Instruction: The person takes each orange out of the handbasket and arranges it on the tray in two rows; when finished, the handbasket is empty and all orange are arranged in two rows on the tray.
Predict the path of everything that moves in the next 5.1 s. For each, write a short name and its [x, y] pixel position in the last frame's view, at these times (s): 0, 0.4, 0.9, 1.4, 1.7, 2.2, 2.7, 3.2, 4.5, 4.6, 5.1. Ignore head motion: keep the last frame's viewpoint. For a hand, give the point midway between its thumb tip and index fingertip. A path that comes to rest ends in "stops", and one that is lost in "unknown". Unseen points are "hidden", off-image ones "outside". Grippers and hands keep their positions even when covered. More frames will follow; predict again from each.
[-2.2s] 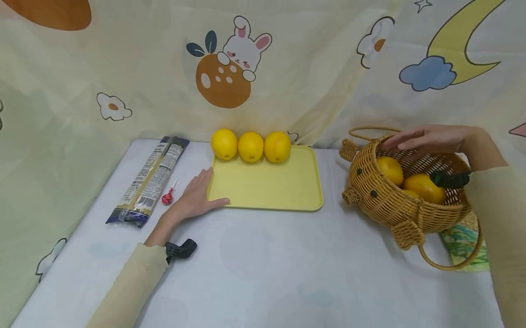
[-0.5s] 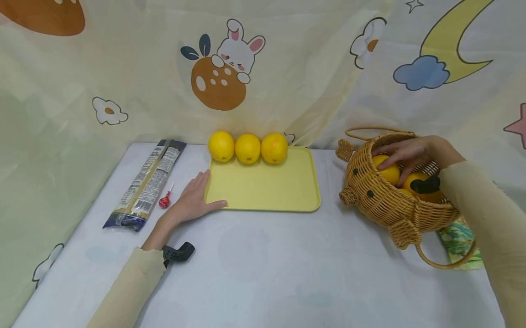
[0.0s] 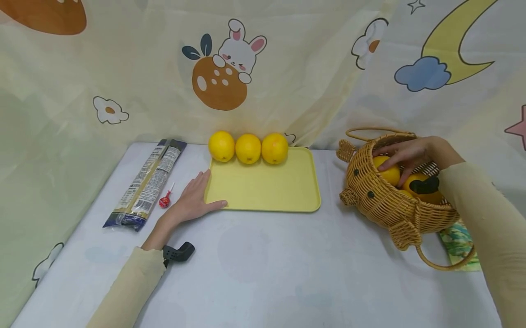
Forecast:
orange: [386, 170] [387, 170] [388, 170] [408, 149] [395, 136] [354, 151] [319, 130] [307, 127] [307, 141] [305, 143] [301, 148]
right hand: [380, 162] [379, 162] [381, 162] [403, 138] [400, 125] [363, 134] [328, 112] [313, 108] [309, 132] [309, 135] [306, 142]

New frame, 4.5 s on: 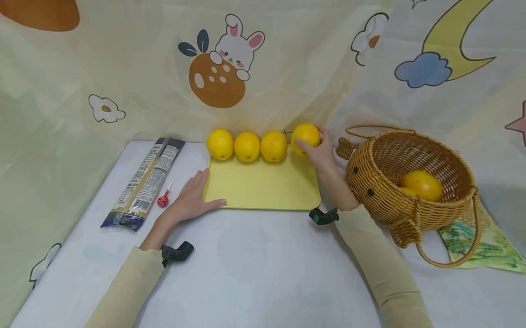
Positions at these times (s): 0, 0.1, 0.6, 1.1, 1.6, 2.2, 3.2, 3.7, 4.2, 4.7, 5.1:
orange: [422, 186] [422, 186] [422, 186] [422, 186] [422, 186] [422, 186] [422, 186] [422, 186] [417, 186] [410, 183] [407, 182]
right hand: [309, 130] [308, 132] [305, 140] [298, 127] [293, 125] [330, 163] [404, 154] [406, 165] [405, 176] [395, 178] [393, 174]

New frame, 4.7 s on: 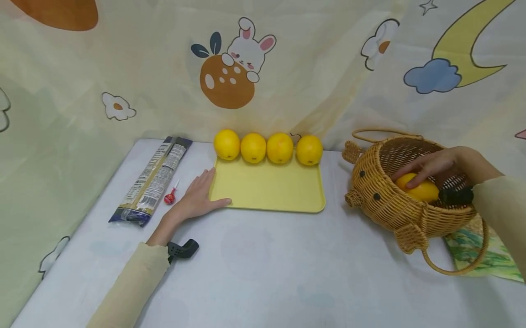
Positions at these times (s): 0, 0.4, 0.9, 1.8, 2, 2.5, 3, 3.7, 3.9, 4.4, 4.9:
orange: [417, 188] [415, 187] [414, 186] [407, 175] [406, 170] [407, 139] [344, 151] [285, 136] [259, 130] [229, 128] [231, 144]
right hand: [402, 183] [400, 179] [401, 176] [399, 171] [400, 164] [409, 129] [349, 141] [289, 130] [262, 124] [232, 122] [233, 139]

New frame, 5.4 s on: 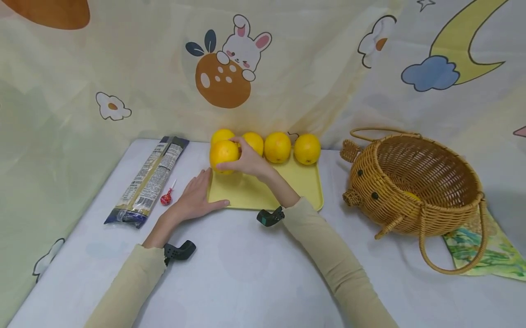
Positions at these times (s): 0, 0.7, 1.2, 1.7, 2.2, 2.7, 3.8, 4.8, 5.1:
orange: [224, 157] [221, 167] stops
right hand: [225, 152] [222, 162] [222, 163] [225, 159] [228, 148] [224, 131] [319, 206] [387, 157] [381, 160]

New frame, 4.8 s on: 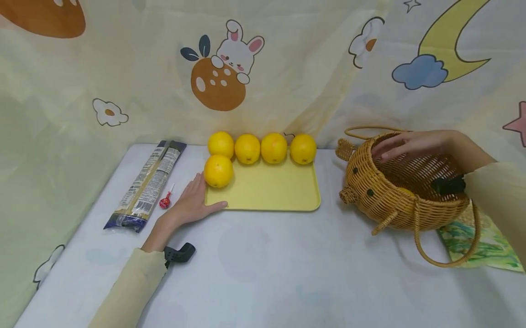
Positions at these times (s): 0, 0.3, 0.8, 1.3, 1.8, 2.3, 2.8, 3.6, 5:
orange: hidden hidden hidden hidden hidden [382, 179] [380, 175] [402, 134] [281, 154]
right hand: [381, 155] [376, 158] [369, 168] [368, 171] [369, 171] [370, 167] [369, 165] [403, 125] [283, 149]

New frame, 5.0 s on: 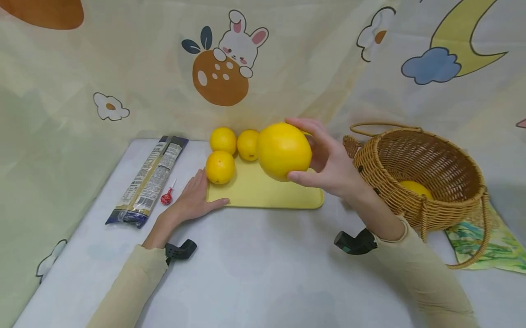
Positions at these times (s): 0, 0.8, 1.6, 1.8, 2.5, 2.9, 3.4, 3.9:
orange: [284, 151] [255, 141] [250, 159] [250, 160] [250, 166] [250, 168] stops
right hand: [287, 146] [256, 135] [250, 157] [250, 157] [248, 164] [248, 167] [262, 140] [271, 137]

